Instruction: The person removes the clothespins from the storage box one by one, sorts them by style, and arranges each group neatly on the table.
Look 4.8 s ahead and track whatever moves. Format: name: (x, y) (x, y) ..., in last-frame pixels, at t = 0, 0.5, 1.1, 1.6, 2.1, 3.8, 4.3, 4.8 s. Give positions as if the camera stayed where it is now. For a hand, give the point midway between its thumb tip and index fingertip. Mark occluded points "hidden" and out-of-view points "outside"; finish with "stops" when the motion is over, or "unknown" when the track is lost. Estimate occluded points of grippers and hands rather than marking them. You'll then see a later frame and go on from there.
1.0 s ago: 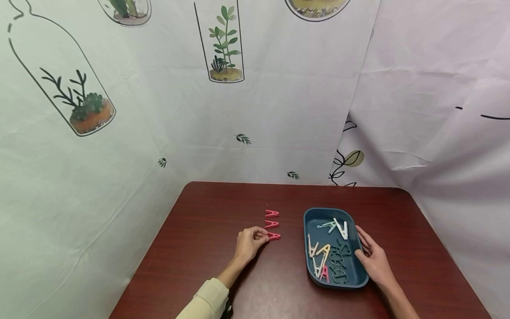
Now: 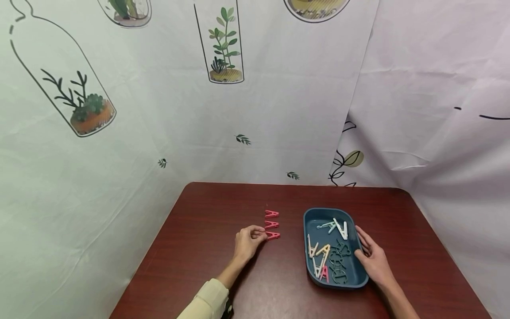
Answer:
red clothespin: (324, 273) (324, 273) (324, 273) (324, 273) (324, 273) (339, 274) (343, 277) (348, 282)
left hand: (262, 235) (257, 214) (276, 211) (306, 225) (328, 251) (341, 278) (346, 283) (347, 287)

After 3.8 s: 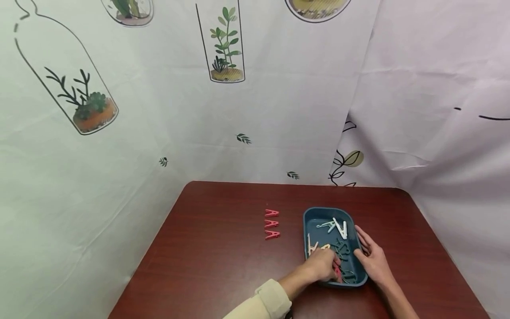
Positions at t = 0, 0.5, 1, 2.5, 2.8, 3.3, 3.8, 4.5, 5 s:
red clothespin: (338, 273) (342, 275) (347, 281) (347, 268) (337, 257) (315, 247) (289, 242) (275, 246) (274, 247)
left hand: (340, 277) (345, 281) (346, 285) (340, 266) (329, 256) (305, 248) (279, 246) (267, 251) (265, 251)

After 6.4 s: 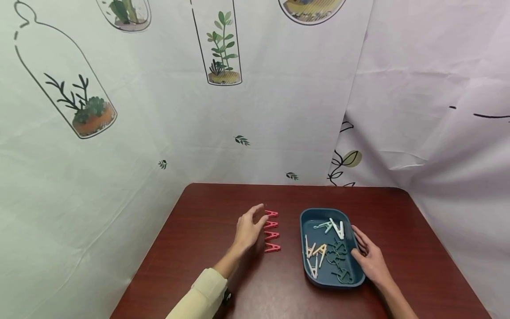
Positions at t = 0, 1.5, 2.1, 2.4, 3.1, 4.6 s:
left hand: (263, 212) (328, 208) (338, 222) (340, 225) (346, 231) (340, 228)

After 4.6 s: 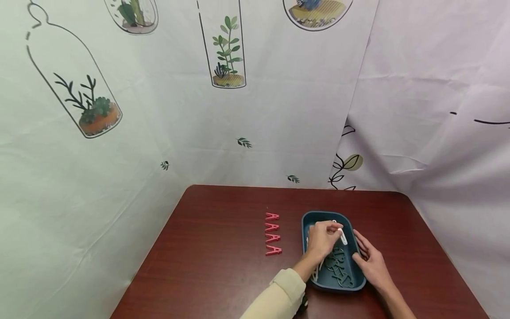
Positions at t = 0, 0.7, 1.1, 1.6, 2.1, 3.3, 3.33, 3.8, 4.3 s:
white clothespin: (341, 235) (332, 225) (316, 214) (291, 205) (262, 206) (254, 217) stops
left hand: (342, 231) (330, 225) (311, 217) (284, 208) (255, 211) (246, 222) (246, 222) (245, 221) (243, 218)

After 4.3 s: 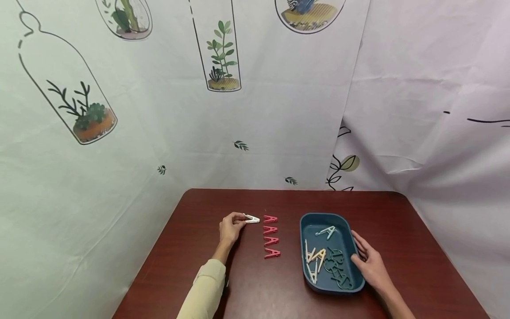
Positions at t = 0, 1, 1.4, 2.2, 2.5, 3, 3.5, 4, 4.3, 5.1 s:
mint green clothespin: (328, 231) (328, 231) (328, 231) (328, 231) (328, 231) (328, 231) (330, 232) (331, 232) (334, 234) (339, 223)
left hand: (241, 221) (253, 197) (287, 201) (318, 220) (322, 224) (330, 231) (331, 237) (330, 238) (332, 239) (334, 226)

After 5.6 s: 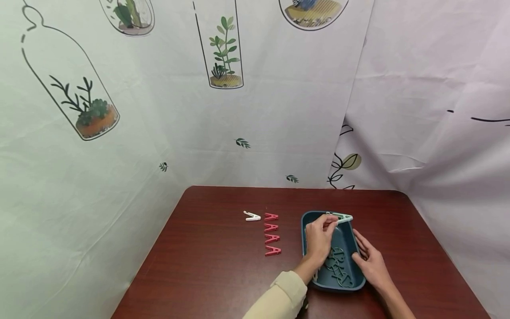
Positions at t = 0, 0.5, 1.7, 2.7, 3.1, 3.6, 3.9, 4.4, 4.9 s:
mint green clothespin: (342, 217) (324, 208) (253, 217) (252, 226) stops
left hand: (337, 222) (318, 214) (245, 224) (242, 230) (242, 230) (242, 230) (242, 230) (234, 221) (243, 206)

